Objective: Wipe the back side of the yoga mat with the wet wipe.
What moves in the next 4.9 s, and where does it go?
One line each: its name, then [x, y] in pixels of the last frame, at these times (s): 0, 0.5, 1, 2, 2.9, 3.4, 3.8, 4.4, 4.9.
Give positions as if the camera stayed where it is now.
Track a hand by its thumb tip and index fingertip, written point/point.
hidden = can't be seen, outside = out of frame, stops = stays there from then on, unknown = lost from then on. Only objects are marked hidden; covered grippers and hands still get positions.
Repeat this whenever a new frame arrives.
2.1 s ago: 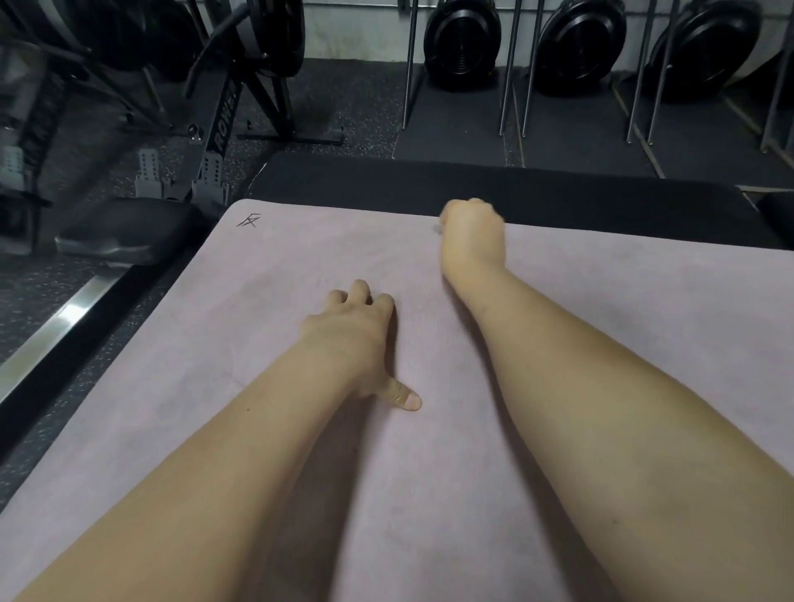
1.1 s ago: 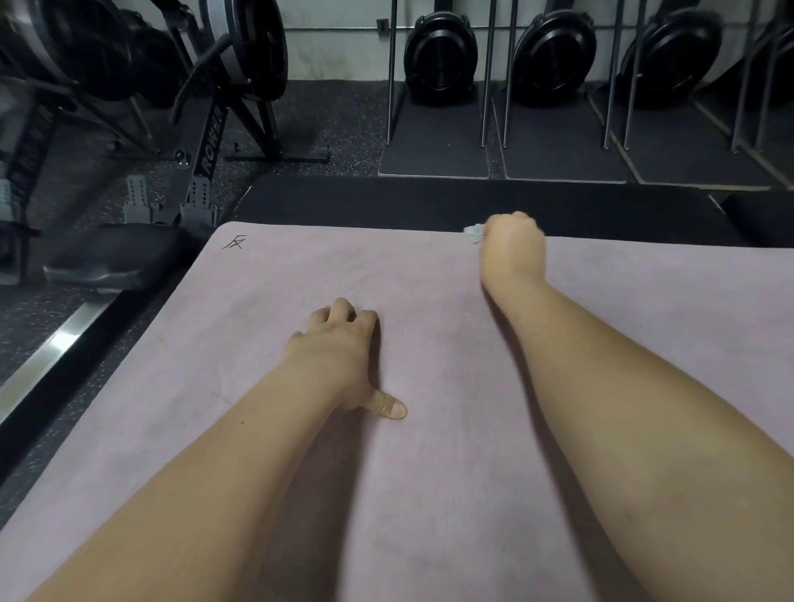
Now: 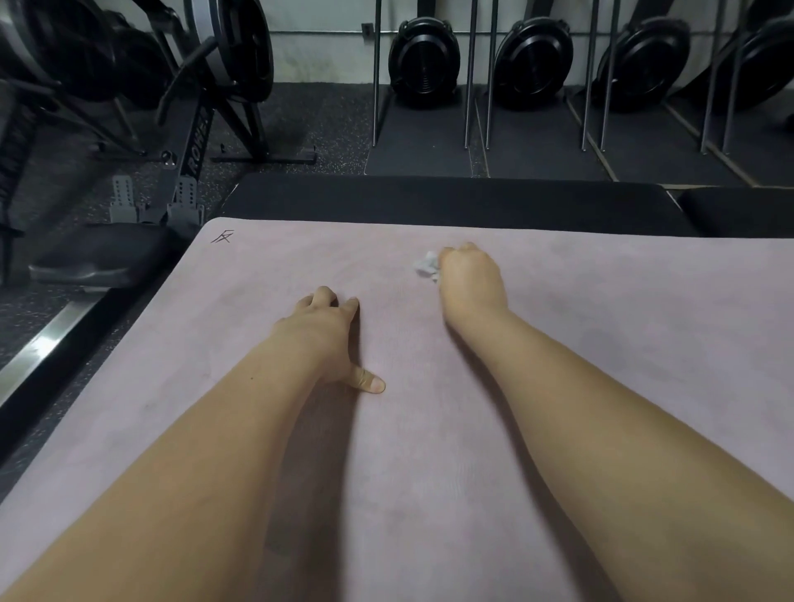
crumpled white wet wipe: [429, 266] [450, 263] [451, 282] [410, 320] [486, 331] [458, 344] [413, 360] [492, 360] [499, 385]
left hand: [382, 393]/[354, 301] [415, 408]/[388, 334] [412, 409]/[387, 333] [410, 411]/[386, 335] [411, 410]/[385, 334] [411, 410]/[385, 334] [406, 422]/[381, 362] [399, 474]/[377, 404] [398, 474]/[377, 402]
right hand: [450, 271]/[450, 266] [467, 283]/[460, 265] [474, 293]/[466, 286] [417, 340]/[408, 340] [505, 350]/[503, 344] [481, 367]/[474, 358] [408, 395]/[401, 383] [494, 391]/[497, 384] [502, 418]/[498, 415]

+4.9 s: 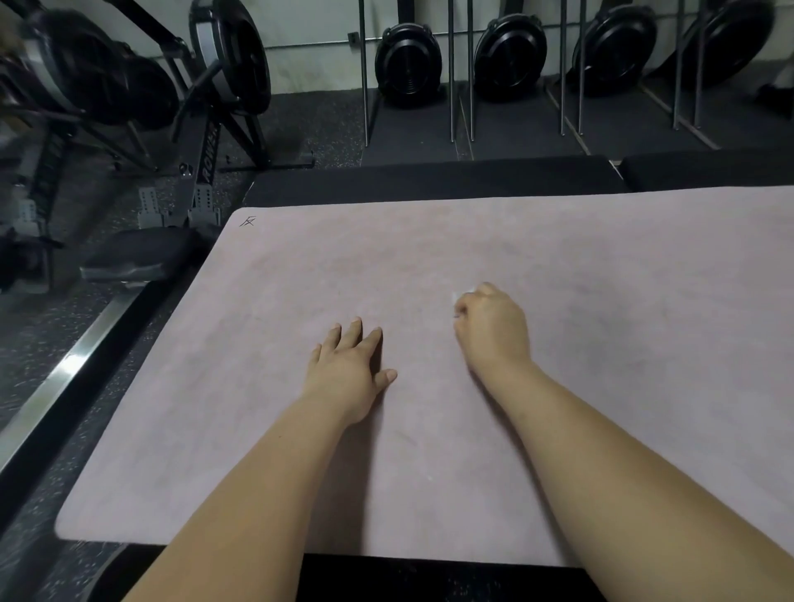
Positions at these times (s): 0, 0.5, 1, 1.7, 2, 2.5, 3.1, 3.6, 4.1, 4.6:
crumpled white wet wipe: [460, 300] [419, 326] [407, 351] [408, 381] [483, 373] [465, 395] [457, 425] [486, 448] [472, 496] [489, 522]
left hand: [392, 365]/[375, 322] [392, 366]/[374, 322] [391, 367]/[374, 324] [367, 412]/[363, 373] [368, 410]/[363, 371] [368, 410]/[363, 371] [377, 447]/[370, 400] stops
right hand: [464, 323]/[461, 322] [432, 347]/[428, 341] [406, 376]/[400, 367] [416, 399]/[410, 393] [496, 391]/[492, 392] [473, 404]/[470, 397] [461, 435]/[461, 432] [488, 458]/[489, 454] [466, 492]/[468, 483] [479, 519]/[480, 504]

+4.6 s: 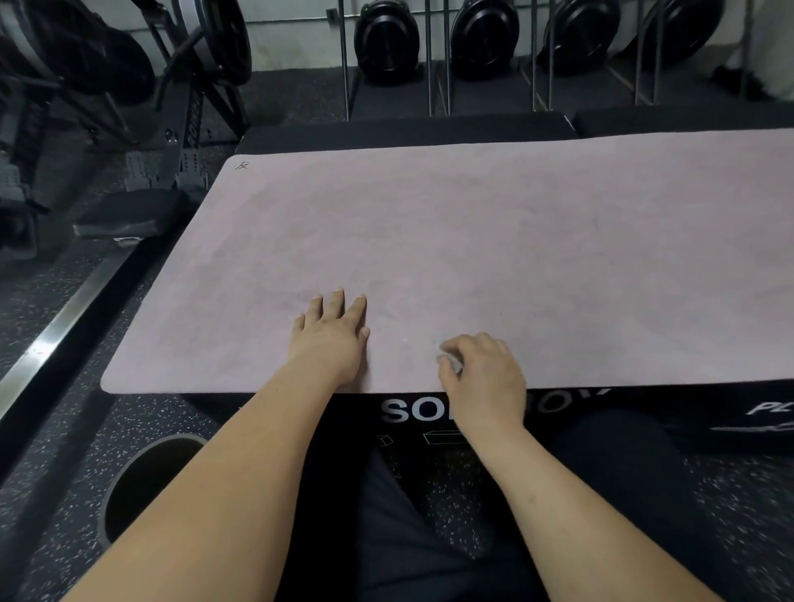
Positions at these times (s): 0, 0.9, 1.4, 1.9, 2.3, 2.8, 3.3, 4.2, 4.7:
crumpled white wet wipe: [452, 360] [496, 363] [534, 352] [505, 333] [500, 326] [461, 328] [476, 320] [508, 302] [468, 306]
left hand: [363, 323]/[358, 291] [434, 394]/[406, 312] [423, 395]/[409, 311] [428, 395]/[410, 311] [430, 396]/[410, 312] [430, 395]/[410, 312] [430, 396]/[410, 312] [431, 395]/[409, 310] [445, 392]/[410, 312]
right hand: [444, 357]/[446, 349] [489, 380]/[492, 362] [538, 361]/[538, 351] [507, 337]/[507, 332] [503, 341]/[509, 331] [467, 324]/[468, 327] [471, 320]/[474, 320] [515, 307]/[507, 302] [469, 310]/[468, 306]

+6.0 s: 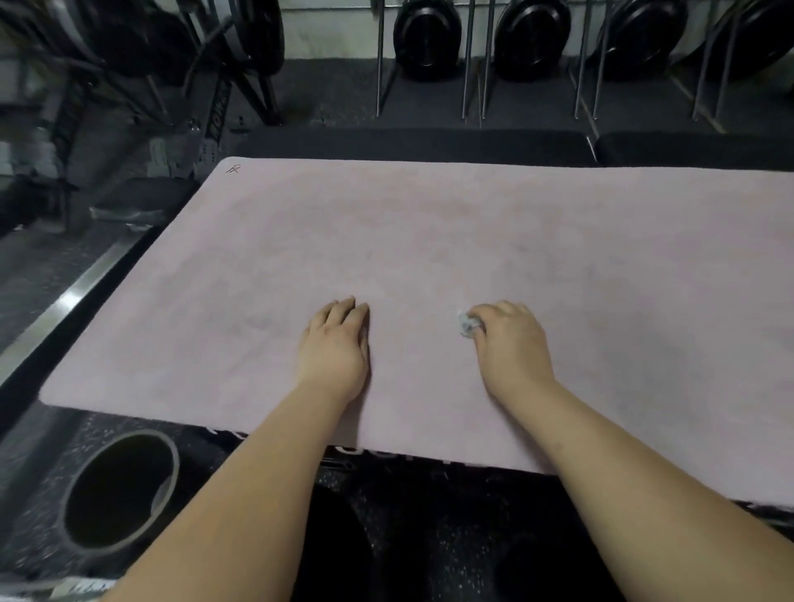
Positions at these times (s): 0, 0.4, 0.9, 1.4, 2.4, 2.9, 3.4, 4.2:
crumpled white wet wipe: [469, 324] [432, 326] [439, 307] [421, 304] [380, 292] [436, 265] [445, 254] [400, 261]
left hand: [359, 327]/[361, 311] [356, 311]/[354, 312] [354, 301]/[350, 302] [354, 302]/[351, 302] [354, 306]/[352, 302] [355, 306]/[353, 301] [355, 306]/[353, 302] [369, 263]/[367, 260]
right hand: [481, 332]/[473, 324] [439, 321]/[436, 318] [436, 311]/[447, 297] [424, 302]/[429, 307] [386, 305]/[386, 302] [440, 272]/[439, 270] [455, 257]/[455, 254] [396, 264]/[401, 260]

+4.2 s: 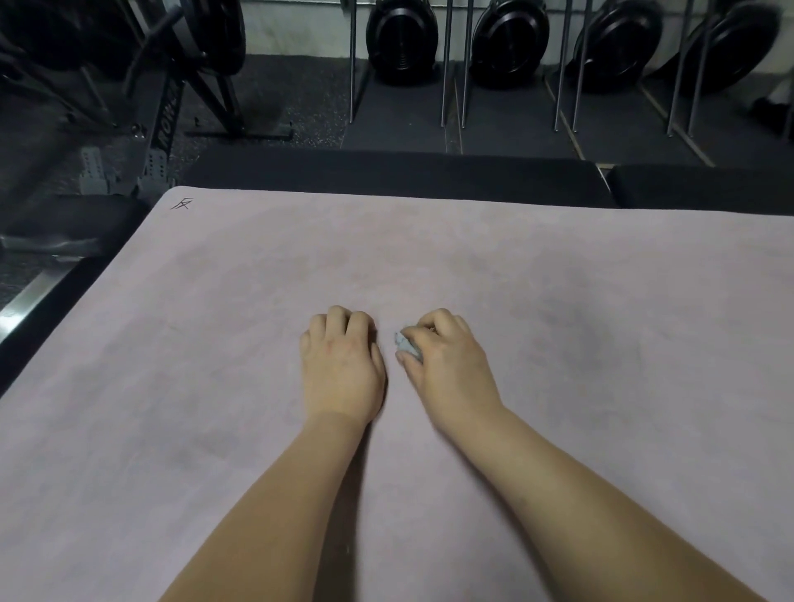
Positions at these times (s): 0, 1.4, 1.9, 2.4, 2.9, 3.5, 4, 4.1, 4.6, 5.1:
crumpled white wet wipe: [407, 345] [471, 298] [472, 290] [444, 291] [404, 298] [414, 274] [435, 260] [416, 262] [413, 243] [455, 224]
left hand: [366, 345]/[363, 338] [366, 347]/[362, 338] [364, 347]/[363, 338] [364, 348]/[363, 338] [368, 343]/[367, 335] [392, 299]/[387, 294] stops
right hand: [402, 350]/[408, 343] [486, 312]/[473, 297] [485, 301]/[471, 291] [452, 298]/[446, 294] [412, 302]/[405, 298] [426, 278]/[415, 272] [435, 268]/[440, 268] [416, 271]/[419, 274] [420, 249]/[418, 253] [482, 226]/[476, 225]

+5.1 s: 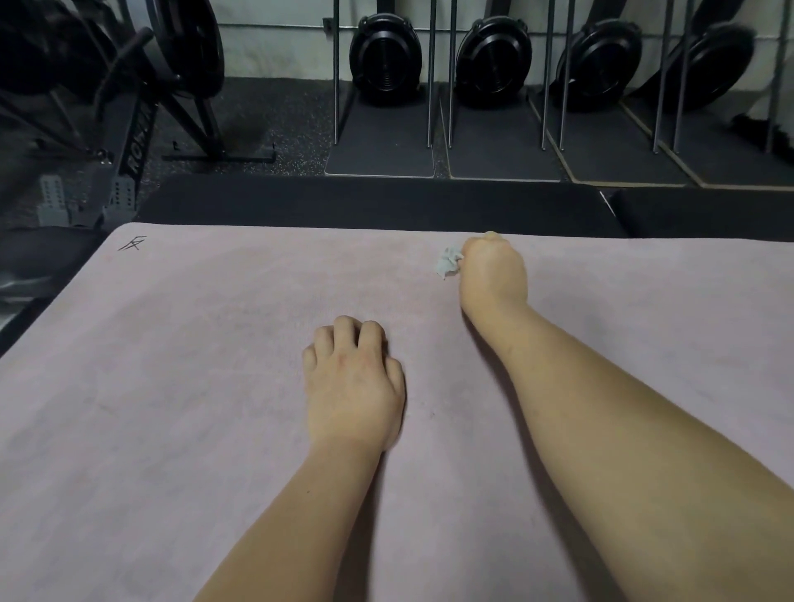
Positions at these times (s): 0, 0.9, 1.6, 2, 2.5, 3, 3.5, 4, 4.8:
crumpled white wet wipe: [449, 262] [388, 242] [436, 232] [463, 229] [525, 245] [546, 266] [524, 289] [548, 286] [472, 311]
left hand: [380, 361]/[373, 353] [380, 360]/[374, 352] [381, 360]/[375, 353] [381, 359]/[375, 352] [382, 360]/[377, 352] [382, 360]/[376, 350] [380, 360]/[375, 350] [382, 361]/[377, 349] [471, 403]/[459, 392]
right hand: [480, 264]/[474, 262] [396, 251]/[400, 253] [450, 242]/[448, 242] [475, 251]/[471, 246] [524, 244]/[533, 269] [568, 274]/[562, 276] [538, 294]/[534, 299] [578, 311]/[559, 303] [477, 318]/[478, 323]

